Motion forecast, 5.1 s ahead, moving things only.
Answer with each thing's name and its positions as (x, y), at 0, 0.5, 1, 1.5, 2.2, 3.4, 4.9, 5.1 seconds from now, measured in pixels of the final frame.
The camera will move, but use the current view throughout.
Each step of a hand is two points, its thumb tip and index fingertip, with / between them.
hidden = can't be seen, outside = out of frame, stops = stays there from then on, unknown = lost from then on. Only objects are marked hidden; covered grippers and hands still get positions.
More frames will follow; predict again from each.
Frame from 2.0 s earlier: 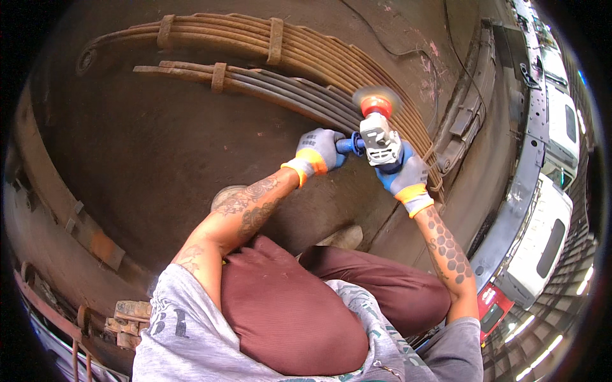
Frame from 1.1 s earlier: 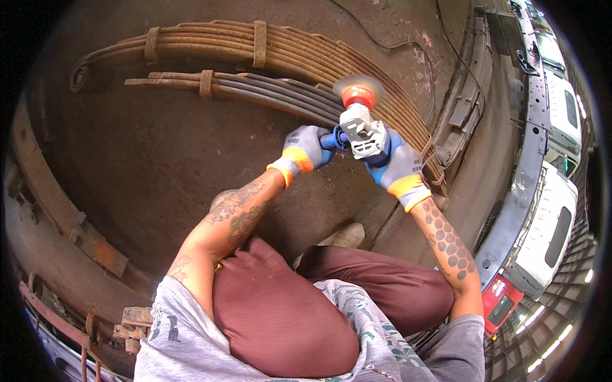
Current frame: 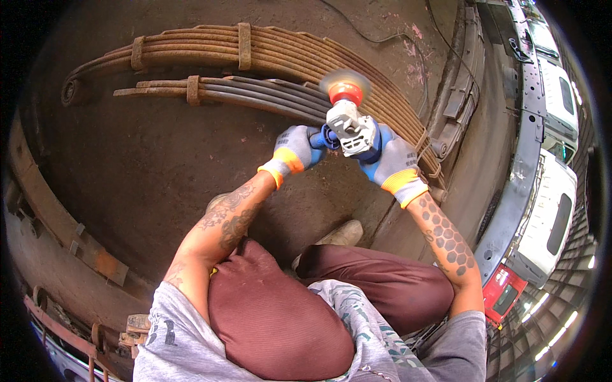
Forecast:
angle grinder with red wire cup brush: (349, 124) (349, 123) (340, 115) (347, 116) (366, 129) (366, 128) (361, 126) (372, 131)
left hand: (323, 147)/(320, 147) (326, 147)/(323, 145) (318, 143)/(313, 142) (321, 145)/(320, 144) (336, 149)/(336, 149) (335, 152)/(335, 151) (333, 149)/(331, 150) (342, 151)/(340, 152)
right hand: (362, 155)/(374, 130) (365, 154)/(376, 129) (365, 147)/(373, 124) (366, 148)/(376, 124) (373, 156)/(385, 133) (374, 158)/(386, 138) (372, 155)/(383, 134) (377, 159)/(390, 141)

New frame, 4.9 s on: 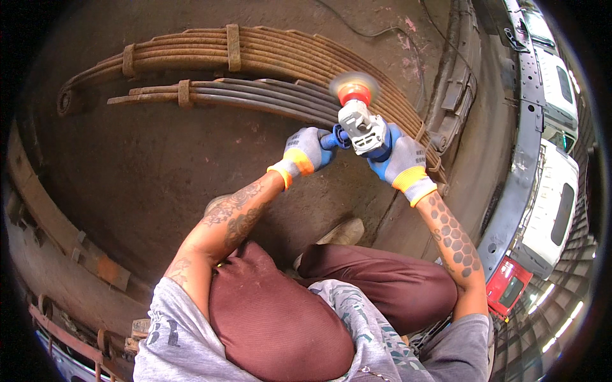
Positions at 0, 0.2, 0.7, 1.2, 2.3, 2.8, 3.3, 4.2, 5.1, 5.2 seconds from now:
angle grinder with red wire cup brush: (360, 124) (372, 129) (364, 125) (369, 129) (373, 131) (365, 127) (366, 127) (371, 132) (387, 139) (384, 139)
left hand: (331, 149)/(330, 151) (341, 151)/(340, 152) (334, 151)/(334, 150) (338, 153)/(339, 151) (342, 154)/(343, 152) (337, 151)/(336, 150) (338, 151)/(339, 150) (342, 150)/(342, 151) (355, 155)/(354, 155) (353, 155)/(352, 154)
right hand: (372, 154)/(384, 132) (378, 158)/(391, 139) (375, 155)/(387, 134) (378, 156)/(390, 137) (380, 159)/(392, 138) (377, 156)/(387, 130) (377, 156)/(389, 132) (377, 159)/(389, 134) (386, 163)/(399, 143) (385, 162)/(398, 141)

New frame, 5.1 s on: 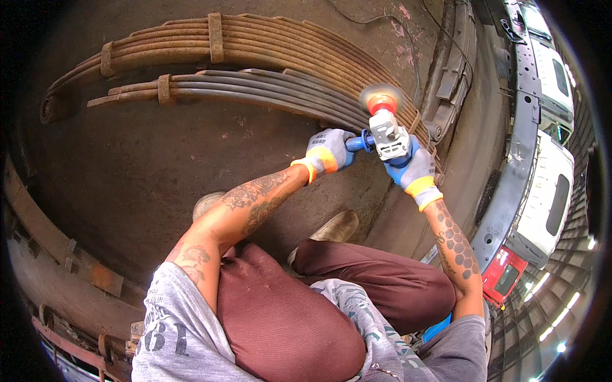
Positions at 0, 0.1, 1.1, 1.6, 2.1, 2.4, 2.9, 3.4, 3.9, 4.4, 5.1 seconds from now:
angle grinder with red wire cup brush: (386, 133) (383, 132) (376, 131) (372, 127) (357, 125) (360, 123) (357, 122) (344, 127) (369, 138) (333, 119) (373, 129)
left hand: (352, 150)/(351, 150) (351, 150)/(349, 149) (345, 151)/(345, 148) (341, 152)/(340, 147) (331, 150)/(332, 146) (331, 152)/(333, 146) (331, 153)/(331, 148) (324, 151)/(324, 146) (342, 156)/(336, 154) (307, 134)/(304, 131) (343, 139)/(343, 129)
right hand: (386, 158)/(399, 137) (385, 157)/(398, 135) (380, 158)/(394, 136) (380, 157)/(390, 130) (374, 155)/(382, 123) (374, 154)/(384, 125) (375, 156)/(384, 129) (368, 156)/(378, 130) (372, 163)/(385, 140) (354, 149)/(365, 136) (370, 150)/(383, 133)

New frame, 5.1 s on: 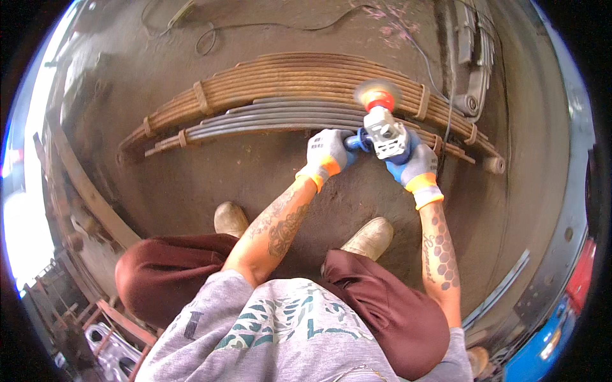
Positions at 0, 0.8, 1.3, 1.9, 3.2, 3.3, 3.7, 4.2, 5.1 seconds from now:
angle grinder with red wire cup brush: (382, 130) (392, 131) (402, 131) (397, 126) (392, 123) (389, 124) (395, 125) (392, 125) (390, 126)
left hand: (351, 150)/(351, 140) (364, 153)/(366, 143) (370, 156)/(374, 146) (367, 153)/(376, 143) (369, 152)/(372, 142) (368, 152)/(371, 142) (372, 153)/(374, 139) (373, 154)/(373, 142) (372, 155)/(372, 147)
right hand: (384, 154)/(395, 130) (394, 161)/(405, 133) (404, 161)/(417, 139) (401, 156)/(413, 132) (401, 151)/(407, 124) (400, 150)/(405, 123) (404, 152)/(413, 127) (402, 151)/(410, 127) (401, 149)/(407, 124)

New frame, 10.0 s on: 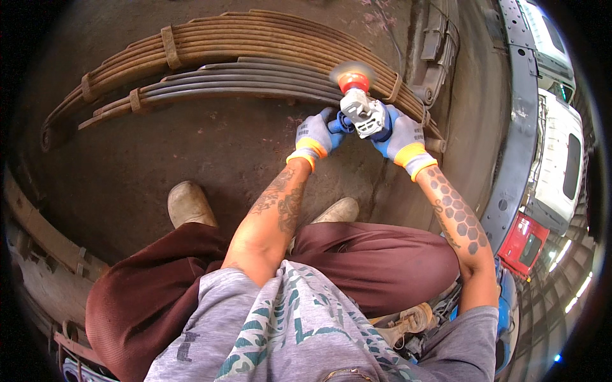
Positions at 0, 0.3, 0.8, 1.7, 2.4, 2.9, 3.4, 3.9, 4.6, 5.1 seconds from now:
angle grinder with red wire cup brush: (361, 111) (366, 112) (354, 108) (335, 98) (378, 116) (384, 121) (382, 121) (378, 117) (384, 121) (382, 120)
left hand: (341, 132)/(334, 114) (343, 133)/(338, 113) (342, 129)/(338, 119) (333, 121)/(329, 113) (354, 133)/(351, 120) (356, 136)/(354, 122) (357, 137)/(354, 121) (353, 135)/(349, 117) (358, 139)/(353, 120) (357, 138)/(352, 122)
right hand: (373, 132)/(380, 110) (375, 136)/(384, 114) (376, 134)/(382, 112) (372, 127)/(375, 102) (383, 138)/(392, 118) (384, 142)/(394, 122) stops

